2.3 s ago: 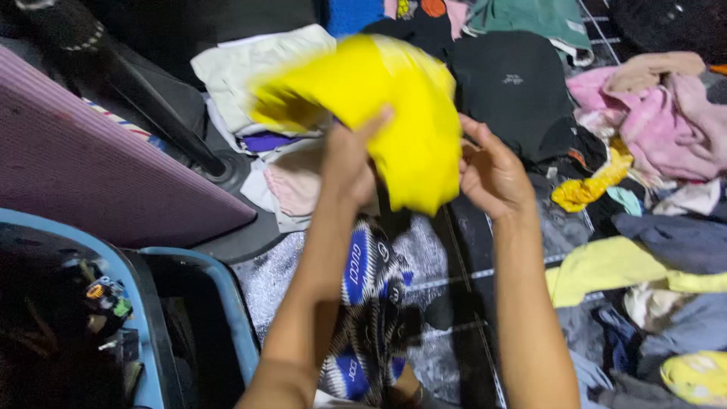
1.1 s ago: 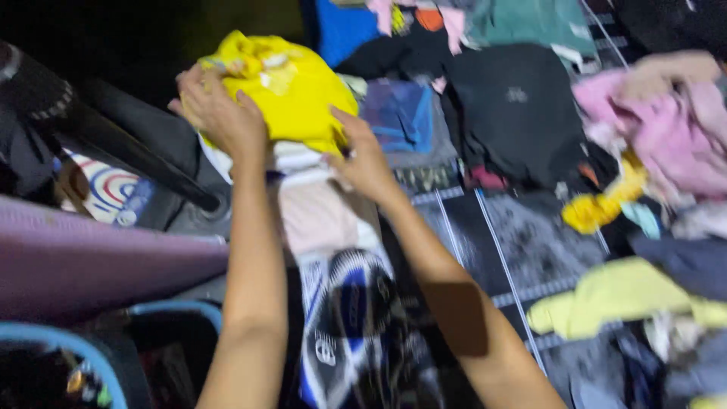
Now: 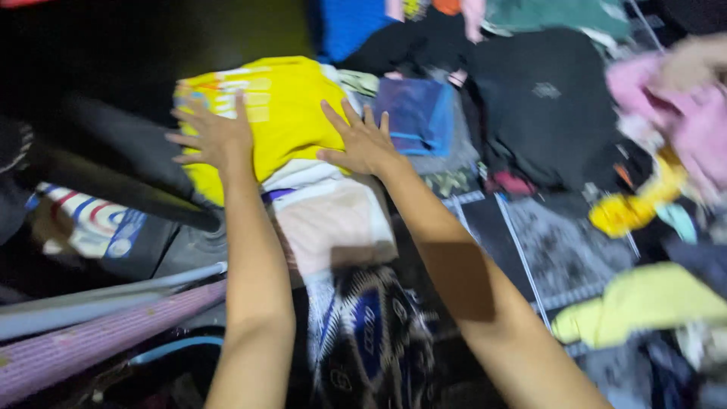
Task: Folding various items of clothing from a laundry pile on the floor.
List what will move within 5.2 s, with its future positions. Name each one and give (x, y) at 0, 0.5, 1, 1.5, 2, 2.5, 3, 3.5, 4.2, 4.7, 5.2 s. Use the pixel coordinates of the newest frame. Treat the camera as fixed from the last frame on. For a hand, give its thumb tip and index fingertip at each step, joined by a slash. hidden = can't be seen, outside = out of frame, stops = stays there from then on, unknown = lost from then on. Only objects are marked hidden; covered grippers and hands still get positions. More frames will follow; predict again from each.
bright yellow shirt: (267, 119) hidden hidden hidden (366, 152) stops
purple and white plaid shirt: hidden hidden outside outside (543, 287) (429, 236) (417, 229) (398, 235) (491, 308) (588, 372) (602, 345)
left hand: (238, 95)/(182, 96) (587, 312)/(593, 274) (628, 402)/(631, 381) (603, 395)/(622, 377) (502, 271)/(532, 273) (386, 202)/(379, 185) (446, 272)/(450, 261) (355, 206)/(354, 204) (482, 238)/(503, 230) (509, 298)/(516, 291) (524, 296)/(534, 274)
right hand: (317, 159)/(323, 103) (590, 316)/(608, 306) outside (596, 405)/(612, 371) (566, 345)/(585, 317) (545, 296)/(546, 277) (438, 337)/(446, 324) (415, 317)/(416, 283) (541, 327)/(543, 302) outside/(713, 339) outside

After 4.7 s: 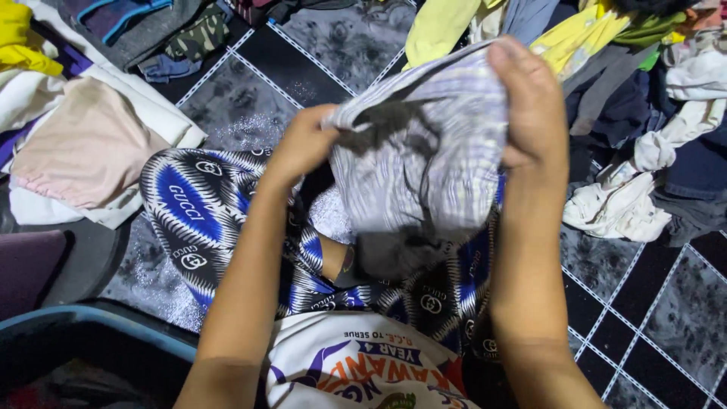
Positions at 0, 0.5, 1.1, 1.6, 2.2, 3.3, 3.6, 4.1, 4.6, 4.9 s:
purple and white plaid shirt: (420, 153) (410, 120) (368, 134) (348, 131) (370, 131) (383, 133) (353, 118) (362, 123) (359, 132) (383, 147)
left hand: (341, 131)/(349, 121) (318, 116)/(330, 90) (370, 135)/(378, 115) (362, 182)/(350, 181) (339, 106)/(364, 110) (318, 94)/(351, 89) (315, 77)/(356, 69) (347, 120)/(345, 94) (356, 114)/(361, 94) (340, 133)/(333, 112)
right hand: (495, 52)/(481, 52) (523, 68)/(514, 12) (349, 217)/(311, 169) (411, 155)/(404, 129) (416, 97)/(420, 67) (431, 60)/(453, 37) (375, 119)/(356, 113) (446, 81)/(424, 64) (353, 163)/(372, 110) (431, 103)/(429, 69)

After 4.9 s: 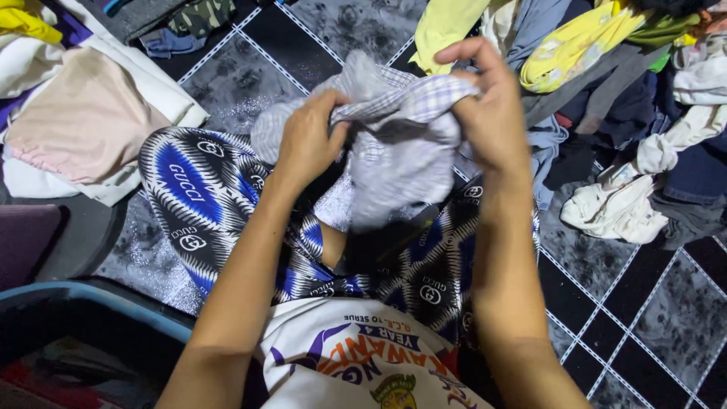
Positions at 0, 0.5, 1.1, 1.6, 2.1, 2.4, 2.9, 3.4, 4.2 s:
purple and white plaid shirt: (392, 136) (408, 147) (380, 144) (407, 78) (364, 105) (363, 97) (350, 99) (321, 98) (354, 81)
left hand: (349, 121)/(343, 99) (345, 153)/(341, 112) (317, 120)/(298, 101) (250, 40)/outside unknown
right hand: (444, 94)/(445, 59) (480, 62)/(464, 76) (468, 95)/(472, 75) (578, 20)/(585, 15) outside (442, 81)/(465, 67) (456, 88)/(467, 83) (345, 134)/(337, 119) outside

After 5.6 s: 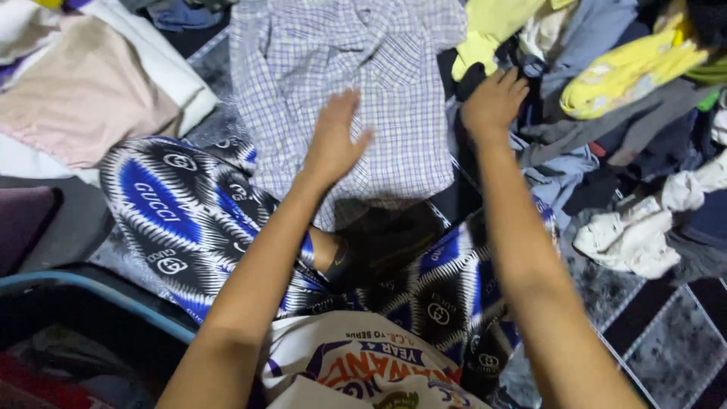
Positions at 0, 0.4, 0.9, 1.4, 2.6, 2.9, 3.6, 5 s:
purple and white plaid shirt: (346, 102) (344, 100) (365, 85) (365, 87) (336, 81) (328, 85) (351, 97) (364, 109)
left hand: (366, 148)/(349, 100) (241, 61)/(247, 75) (305, 70)/(290, 69) (313, 73)/(308, 76) (191, 39)/outside (193, 43)/(140, 2) (342, 121)/(287, 80) (355, 72)/(338, 40)
right hand: (473, 94)/(495, 71) (296, 136)/(303, 120) (357, 107)/(336, 115) (372, 106)/(350, 111) (363, 144)/(367, 134) (383, 178)/(380, 176) (419, 123)/(436, 120) (433, 117)/(442, 87)

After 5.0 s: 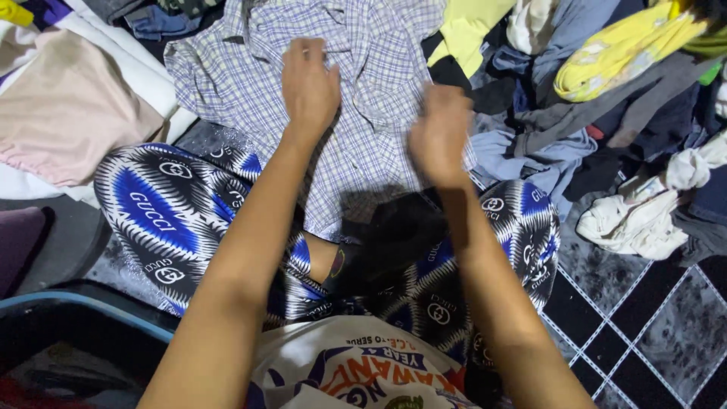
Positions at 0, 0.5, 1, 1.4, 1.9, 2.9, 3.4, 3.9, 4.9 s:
purple and white plaid shirt: (352, 114) (333, 90) (335, 101) (349, 107) (350, 108) (347, 94) (352, 89) (314, 78) (307, 112)
left hand: (341, 76)/(321, 44) (352, 153)/(294, 82) (293, 73)/(296, 75) (313, 45)/(319, 37) (375, 196)/(362, 170) (289, 1)/outside (296, 28)/outside (276, 51)/(278, 61) (250, 60)/(197, 57)
right hand: (423, 117)/(431, 85) (351, 71)/(365, 24) (365, 170)/(370, 161) (385, 170)/(390, 168) (402, 149)/(395, 134) (363, 105)/(373, 102) (413, 74)/(435, 55) (319, 93)/(317, 84) (350, 147)/(373, 121)

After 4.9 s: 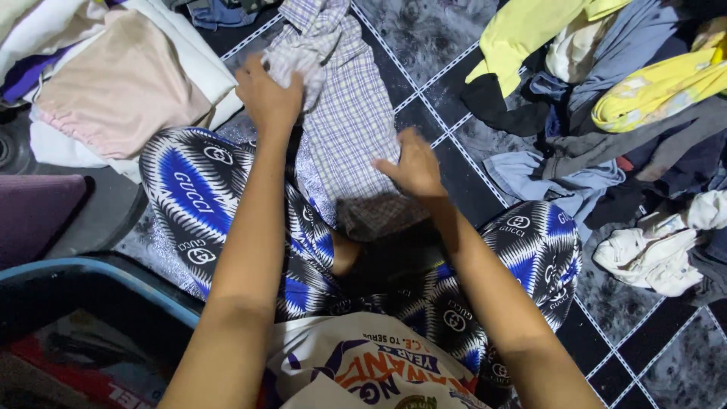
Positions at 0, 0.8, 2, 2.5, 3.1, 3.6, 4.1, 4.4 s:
purple and white plaid shirt: (346, 119) (394, 110) (400, 84) (400, 84) (377, 92) stops
left hand: (295, 65)/(246, 57) (326, 29)/(298, 24) (374, 131)/(348, 68) (375, 127)/(350, 73) (311, 121)/(267, 117) (329, 65)/(286, 56) (326, 96)/(296, 78) (291, 100)/(285, 109)
right hand: (379, 157)/(403, 134) (452, 139)/(453, 121) (437, 143)/(459, 126) (443, 134)/(480, 149) (453, 143)/(501, 150) (443, 149)/(465, 157) (450, 140)/(463, 147) (454, 142)/(481, 137)

